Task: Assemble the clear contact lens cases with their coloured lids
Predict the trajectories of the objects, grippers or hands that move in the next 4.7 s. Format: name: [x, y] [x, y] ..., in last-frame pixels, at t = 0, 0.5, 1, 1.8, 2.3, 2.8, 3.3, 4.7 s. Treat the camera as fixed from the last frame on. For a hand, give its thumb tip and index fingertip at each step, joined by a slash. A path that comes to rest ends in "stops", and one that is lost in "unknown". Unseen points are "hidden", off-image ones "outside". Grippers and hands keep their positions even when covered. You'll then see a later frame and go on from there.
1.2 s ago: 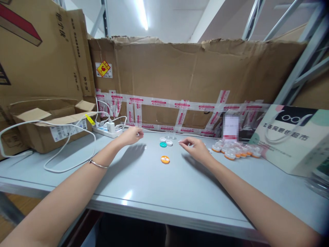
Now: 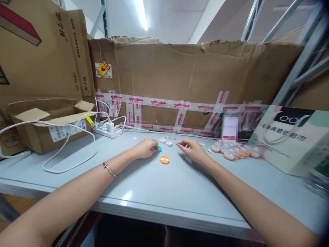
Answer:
white round case collar: [169, 143] [173, 145] [171, 145] [169, 147] [165, 155] stops
left hand: [157, 150]/[158, 150] [156, 149]/[156, 150] [157, 148]/[159, 146] [168, 147]/[168, 149] [166, 154]/[166, 154] [166, 155]/[165, 156] [166, 157]/[164, 157] [164, 160]/[168, 155]
right hand: [178, 145]/[176, 147] [174, 151]/[172, 148] [172, 146]/[171, 147] [169, 144]/[170, 150] [165, 166]/[168, 158] [164, 162]/[167, 158] stops

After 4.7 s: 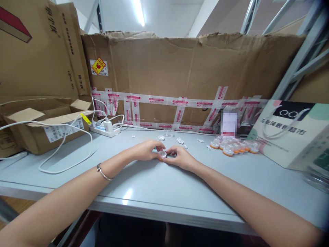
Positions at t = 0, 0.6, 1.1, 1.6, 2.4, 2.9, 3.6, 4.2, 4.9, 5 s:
orange lid: hidden hidden hidden [167, 143] [169, 145] hidden hidden [164, 160] stops
white round case collar: [163, 154] [162, 155] [162, 150] [165, 141] [167, 142] [162, 148] [162, 157] stops
white lens holder stem: [208, 147] [208, 147] [208, 147] [208, 147] [208, 147] [208, 147] [196, 140] [186, 133] [169, 135] [168, 135]
left hand: [162, 158]/[166, 152] [163, 160]/[166, 157] [164, 155]/[165, 150] [166, 147]/[167, 137] [167, 148]/[168, 139] [165, 152]/[165, 151] [165, 162]/[164, 157] [169, 156]/[168, 144] [168, 143]/[173, 131] [168, 143]/[170, 132]
right hand: [164, 160]/[163, 156] [163, 160]/[163, 156] [169, 146]/[167, 145] [172, 142]/[167, 141] [171, 143]/[168, 141] [165, 150]/[163, 153] [209, 148]/[206, 148] [188, 133]/[187, 134] [170, 136]/[168, 138] [174, 131]/[169, 135]

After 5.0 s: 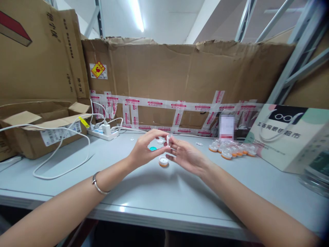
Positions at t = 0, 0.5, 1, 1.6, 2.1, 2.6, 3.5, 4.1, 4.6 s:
white lens holder stem: [168, 140] [156, 130] [164, 142] [166, 140] [169, 143] [167, 141] [167, 142] [166, 145] [159, 138]
small white lens basket: [184, 150] [185, 150] [176, 142] [170, 137] [170, 142] [170, 140] [169, 141] [167, 145] [161, 138]
left hand: [167, 148]/[169, 136] [158, 137]/[157, 127] [164, 148]/[165, 139] [168, 149]/[169, 134] [169, 150]/[172, 139] [168, 148]/[169, 137] [168, 148]/[168, 144] [169, 150]/[168, 142] [163, 144]/[163, 133]
right hand: [173, 135]/[168, 139] [185, 153]/[185, 151] [178, 142]/[178, 141] [172, 138]/[170, 132] [172, 139]/[168, 136] [172, 140]/[168, 136] [168, 143]/[165, 142] [168, 143]/[162, 144] [183, 141]/[181, 138]

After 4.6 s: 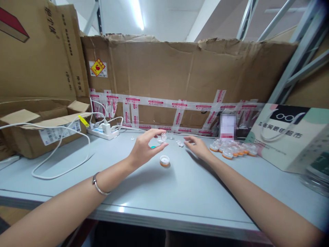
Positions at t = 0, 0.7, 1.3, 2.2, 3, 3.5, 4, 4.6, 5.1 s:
white lens holder stem: [163, 138] [165, 141] [169, 146] [172, 144] [171, 147] [173, 151] [171, 153] [169, 146] [169, 145]
small white lens basket: [164, 137] [165, 141] [169, 145] [171, 144] [171, 147] [172, 151] [171, 153] [169, 146] [168, 145]
left hand: [166, 144]/[166, 133] [167, 147]/[168, 137] [171, 154]/[174, 141] [172, 149]/[175, 140] [170, 150]/[174, 144] [171, 156]/[173, 146] [171, 159]/[173, 146] [172, 149]/[170, 142] [172, 147]/[172, 140]
right hand: [185, 140]/[183, 138] [182, 150]/[184, 150] [173, 146]/[172, 143] [177, 143]/[174, 141] [175, 148]/[170, 144] [178, 153]/[171, 147] [177, 156]/[170, 151] [171, 150]/[170, 146] [172, 148]/[168, 144]

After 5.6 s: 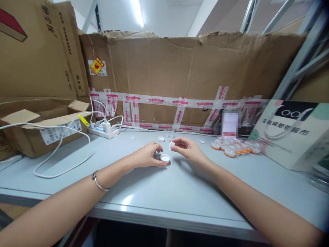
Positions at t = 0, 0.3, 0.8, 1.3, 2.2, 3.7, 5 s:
orange lid: [166, 163] hidden hidden hidden [168, 162] [165, 137] [164, 145]
white round case collar: [165, 158] [166, 157] [166, 157] [166, 158] [167, 159] [169, 135] [168, 143]
white lens holder stem: [172, 145] [169, 149] [167, 152] [166, 153] [167, 154] [171, 129] [171, 137]
small white lens basket: [172, 145] [169, 148] [167, 151] [166, 152] [167, 153] [171, 128] [171, 136]
clear lens case cup: [172, 135] [172, 135] [172, 135] [172, 135] [172, 135] [179, 115] [170, 133]
left hand: [167, 165]/[163, 154] [168, 164]/[164, 157] [169, 163]/[164, 157] [169, 164]/[164, 159] [169, 163]/[163, 159] [175, 140]/[176, 136] [172, 145]/[178, 138]
right hand: [171, 147]/[170, 143] [168, 152]/[166, 148] [167, 155]/[164, 151] [167, 155]/[162, 152] [177, 136]/[174, 133] [184, 118]/[183, 111] [175, 138]/[171, 128]

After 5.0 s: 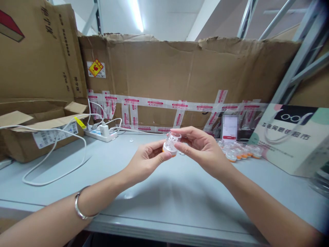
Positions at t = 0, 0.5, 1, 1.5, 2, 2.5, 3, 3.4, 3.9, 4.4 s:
orange lid: [166, 152] [164, 155] [169, 156] [172, 162] [171, 159] hidden hidden hidden [163, 156] hidden
white round case collar: [169, 150] [167, 152] [167, 152] [172, 157] [170, 154] [168, 150] [167, 153] [166, 153] [166, 153] hidden
white lens holder stem: [172, 142] [170, 144] [170, 145] [173, 148] [172, 146] [169, 144] [169, 146] [168, 147] [169, 148] hidden
clear lens case cup: [173, 140] [171, 144] [171, 144] [174, 148] [173, 146] [170, 142] [171, 146] [169, 146] [171, 149] [193, 140]
left hand: [173, 151]/[179, 144] [173, 154]/[176, 150] [171, 154]/[175, 153] [170, 160]/[177, 156] [169, 156]/[177, 153] [172, 154]/[172, 149] [173, 157]/[173, 153] [172, 157]/[170, 152] [173, 158]/[166, 151] [170, 157]/[162, 146]
right hand: [176, 144]/[172, 133] [171, 147]/[173, 143] [172, 145]/[171, 140] [178, 148]/[170, 140] [178, 145]/[172, 138] [172, 146]/[174, 143] [168, 148]/[171, 143] [167, 149]/[170, 144] [164, 152]/[172, 135] [186, 145]/[187, 140]

